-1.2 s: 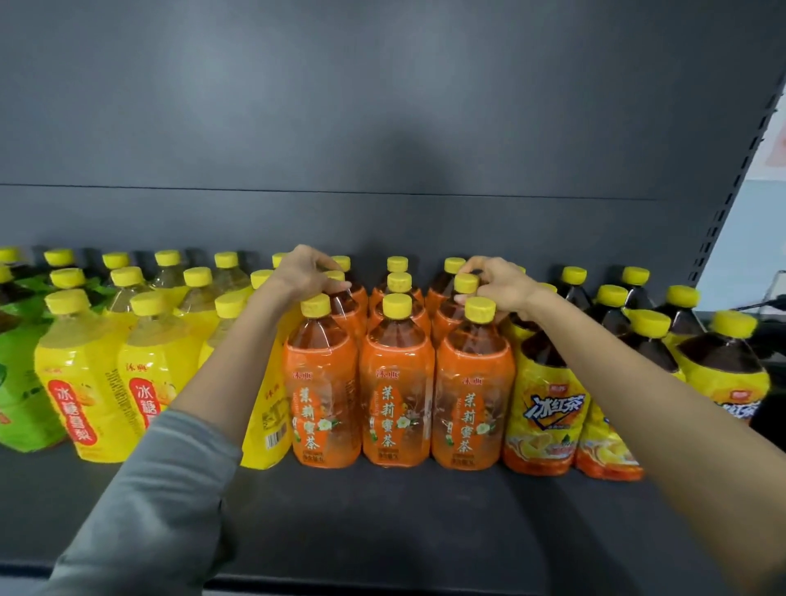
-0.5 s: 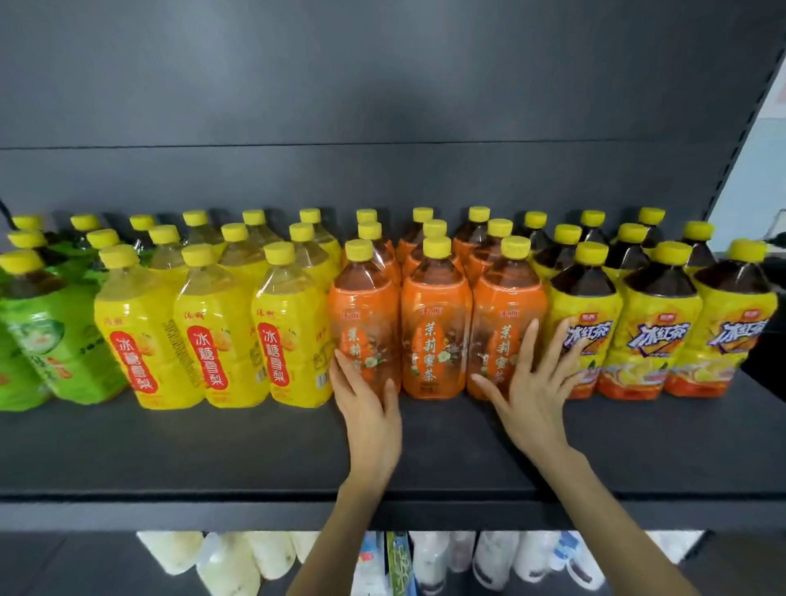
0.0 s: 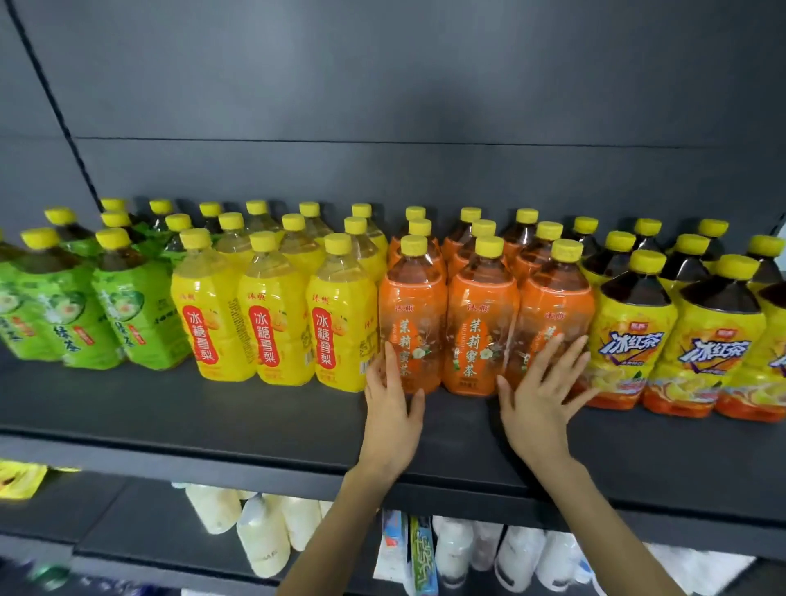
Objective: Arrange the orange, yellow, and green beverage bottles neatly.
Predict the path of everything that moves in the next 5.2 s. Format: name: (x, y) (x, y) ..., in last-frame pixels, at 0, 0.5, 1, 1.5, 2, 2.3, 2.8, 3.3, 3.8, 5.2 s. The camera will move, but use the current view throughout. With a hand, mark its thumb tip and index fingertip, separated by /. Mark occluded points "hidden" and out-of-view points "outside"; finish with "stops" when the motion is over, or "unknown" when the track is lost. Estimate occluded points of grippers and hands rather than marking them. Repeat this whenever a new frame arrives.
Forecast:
green plum tea bottle: (17, 307) (17, 307) (17, 307) (17, 307) (17, 307) (17, 307) (4, 299) (13, 294) (3, 295) (3, 295)
green plum tea bottle: (139, 307) (139, 307) (139, 307) (139, 307) (139, 307) (139, 307) (134, 308) (161, 309) stops
left hand: (421, 383)/(387, 334) (229, 354)/(160, 324) (212, 346)/(188, 297) (217, 341)/(195, 297) (190, 370)/(194, 341) (104, 401)/(96, 373) (15, 328)/outside (52, 335)/outside outside/(22, 272) outside
right hand: (500, 369)/(560, 332) (312, 323)/(329, 276) (322, 265)/(334, 244) (255, 336)/(316, 282) (261, 342)/(305, 294) (172, 395)/(215, 349) (57, 304)/(88, 216) (122, 309)/(121, 213) (98, 317)/(156, 274) (108, 323)/(148, 281)

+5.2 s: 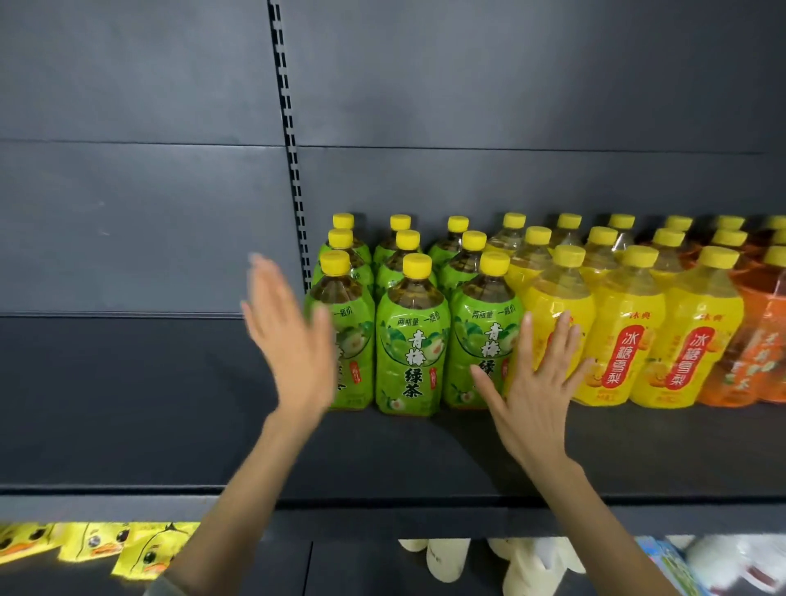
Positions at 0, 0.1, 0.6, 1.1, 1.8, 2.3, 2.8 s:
green plum tea bottle: (340, 338) (340, 338) (340, 338) (335, 336) (335, 336) (336, 330) (350, 351)
left hand: (305, 300)/(260, 252) (425, 378)/(434, 328) (433, 377)/(447, 325) (273, 302)/(281, 305) (266, 289)/(283, 292) (406, 347)/(314, 348) (455, 487)/(402, 430)
right hand: (477, 360)/(531, 309) (475, 359)/(520, 307) (476, 358)/(510, 305) (477, 336)/(568, 315) (474, 339)/(561, 322) (463, 335)/(545, 332) (570, 413)/(572, 379)

